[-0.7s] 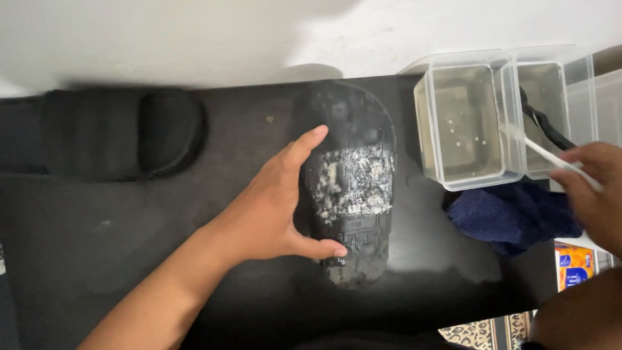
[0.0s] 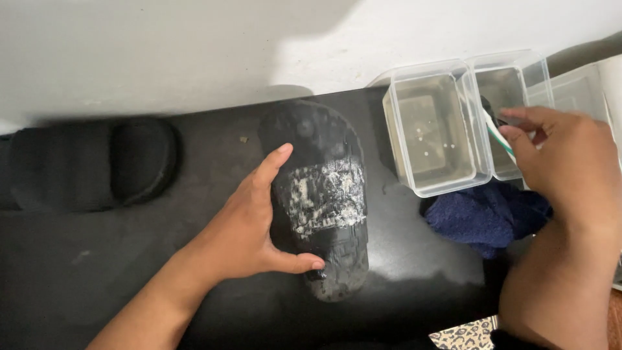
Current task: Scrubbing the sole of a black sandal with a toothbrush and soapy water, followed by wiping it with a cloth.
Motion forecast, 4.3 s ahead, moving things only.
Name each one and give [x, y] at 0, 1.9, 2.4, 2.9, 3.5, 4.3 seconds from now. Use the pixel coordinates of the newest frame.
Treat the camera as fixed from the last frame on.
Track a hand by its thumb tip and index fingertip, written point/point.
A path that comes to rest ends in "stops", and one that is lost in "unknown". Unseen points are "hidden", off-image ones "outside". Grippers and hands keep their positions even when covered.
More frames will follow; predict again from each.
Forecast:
green and white toothbrush: [500, 137] [502, 150] stops
black brush: [492, 113] hidden hidden [475, 97] [256, 219] [261, 212]
black sandal with soapy sole: [323, 199] [325, 199] [328, 198] [318, 201] [312, 199] [307, 199]
left hand: [316, 267]/[284, 151] [316, 269]/[291, 150] [320, 266]/[292, 148] [320, 268]/[289, 144] [321, 264]/[282, 140] [318, 265]/[280, 138]

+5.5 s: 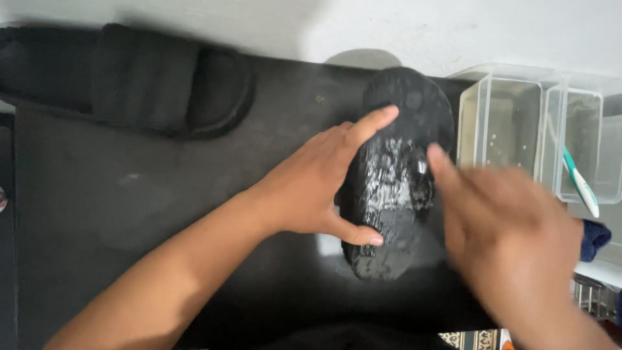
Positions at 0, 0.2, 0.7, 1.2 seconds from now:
black brush: [434, 169] [426, 195] [433, 187] [439, 180]
right hand: [460, 180]/[429, 163] [460, 203]/[429, 179] [478, 187]/[453, 168] [467, 194]/[446, 173]

